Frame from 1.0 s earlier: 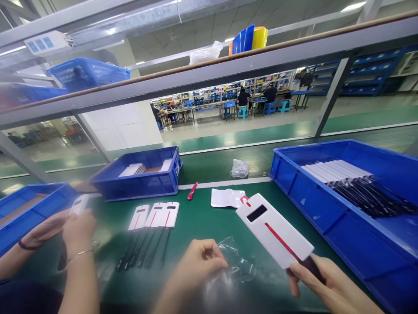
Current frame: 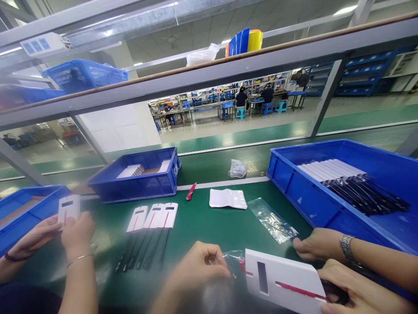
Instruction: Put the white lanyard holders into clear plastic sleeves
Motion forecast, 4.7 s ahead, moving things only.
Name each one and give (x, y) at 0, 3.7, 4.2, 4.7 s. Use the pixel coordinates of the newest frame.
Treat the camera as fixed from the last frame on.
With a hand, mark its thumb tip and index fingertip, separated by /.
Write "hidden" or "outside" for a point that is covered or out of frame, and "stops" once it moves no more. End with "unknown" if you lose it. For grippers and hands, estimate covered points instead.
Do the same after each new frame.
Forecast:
white lanyard holder with red stripe: (284, 282) hidden hidden (281, 293)
clear plastic sleeve: (232, 270) hidden (237, 278) (237, 274)

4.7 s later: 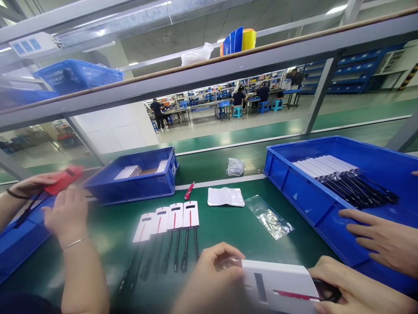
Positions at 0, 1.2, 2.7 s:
white lanyard holder with red stripe: (278, 287) (264, 269) (212, 224)
clear plastic sleeve: (235, 270) (253, 267) (214, 226)
left hand: (245, 272)/(243, 263) (236, 268)/(243, 238) (226, 232)/(236, 224)
right hand: (317, 299)/(301, 287) (285, 281)/(287, 282) (239, 259)/(241, 262)

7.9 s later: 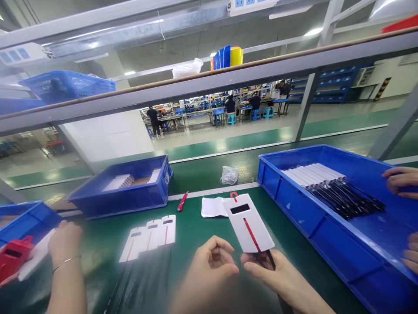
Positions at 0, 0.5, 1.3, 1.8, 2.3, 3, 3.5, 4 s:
white lanyard holder with red stripe: (248, 223) (261, 230) (274, 266) (279, 279) (285, 293) (285, 297) (283, 299) (281, 301)
clear plastic sleeve: (238, 262) (236, 262) (232, 267) (231, 270) (234, 275) (235, 280) (235, 281) (236, 286)
left hand: (243, 269)/(233, 254) (233, 262)/(229, 272) (229, 269)/(225, 278) (231, 275)/(228, 282) (232, 284)/(227, 289) (230, 286)/(225, 289) (231, 284)/(227, 288) (165, 247)/(173, 242)
right hand: (245, 257)/(243, 259) (259, 258)/(256, 264) (294, 288)/(290, 282) unknown

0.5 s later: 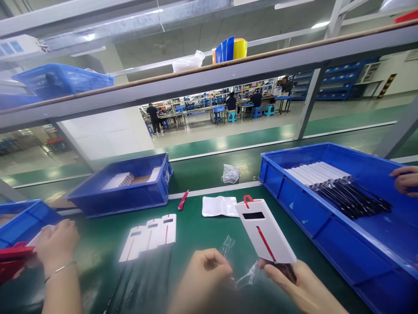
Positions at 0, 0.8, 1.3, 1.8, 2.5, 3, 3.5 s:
white lanyard holder with red stripe: (265, 231) (278, 268) (283, 282) (289, 297) (289, 301) (288, 304) (286, 306)
clear plastic sleeve: (238, 264) (236, 271) (234, 274) (237, 278) (238, 283) (238, 285) (239, 290)
left hand: (236, 266)/(231, 275) (232, 273)/(227, 283) (234, 280)/(231, 287) (235, 288)/(230, 293) (233, 290)/(228, 293) (233, 288)/(229, 291) (164, 249)/(173, 244)
right hand: (263, 261)/(259, 267) (300, 292)/(294, 286) unknown

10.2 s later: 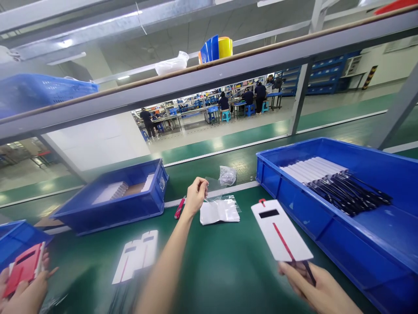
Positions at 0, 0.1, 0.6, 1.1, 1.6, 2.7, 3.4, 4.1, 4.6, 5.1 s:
white lanyard holder with red stripe: (281, 230) (279, 211) (223, 215) (224, 222) (222, 229) (217, 224) (224, 229) (223, 225) (229, 223) (232, 222)
clear plastic sleeve: (217, 186) (215, 187) (211, 263) (209, 289) (213, 284) (214, 285) (216, 268) (219, 262) (223, 283) (223, 283)
left hand: (206, 182)/(209, 186) (205, 187)/(207, 190) (209, 258)/(206, 265) (208, 260)/(211, 276) (209, 260)/(209, 271) (211, 264)/(212, 281) (217, 262)/(216, 271) (228, 277)/(230, 288) (216, 270)/(212, 274) (220, 277)/(212, 285)
right hand: (276, 260)/(293, 288) (270, 241)/(284, 262) (215, 257)/(222, 264) (217, 265)/(225, 277) (218, 271)/(223, 277) (213, 268)/(224, 279) (219, 270)/(224, 275) (222, 266)/(225, 267) (226, 270)/(229, 269) (230, 260)/(233, 267)

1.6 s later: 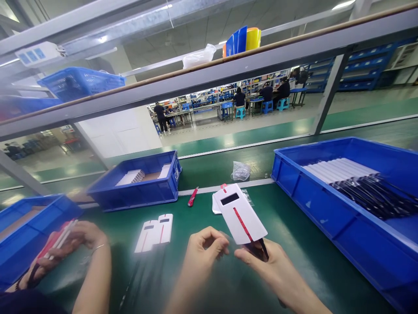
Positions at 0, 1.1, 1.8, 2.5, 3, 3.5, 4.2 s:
white lanyard holder with red stripe: (240, 214) (235, 209) (241, 215) (239, 213) (246, 210) (249, 209) (244, 210)
clear plastic sleeve: (231, 257) (231, 259) (233, 246) (235, 242) (239, 259) (238, 259) (246, 251)
left hand: (228, 237)/(227, 247) (229, 242)/(229, 256) (235, 241)/(233, 249) (245, 253)/(246, 263) (234, 247)/(228, 251) (235, 255)/(227, 261) (240, 263)/(235, 265)
right hand: (236, 247)/(239, 254) (231, 245)/(240, 255) (236, 248)/(240, 253) (237, 246)/(239, 249) (241, 249)/(244, 250) (247, 240)/(249, 247) (242, 243)/(244, 247)

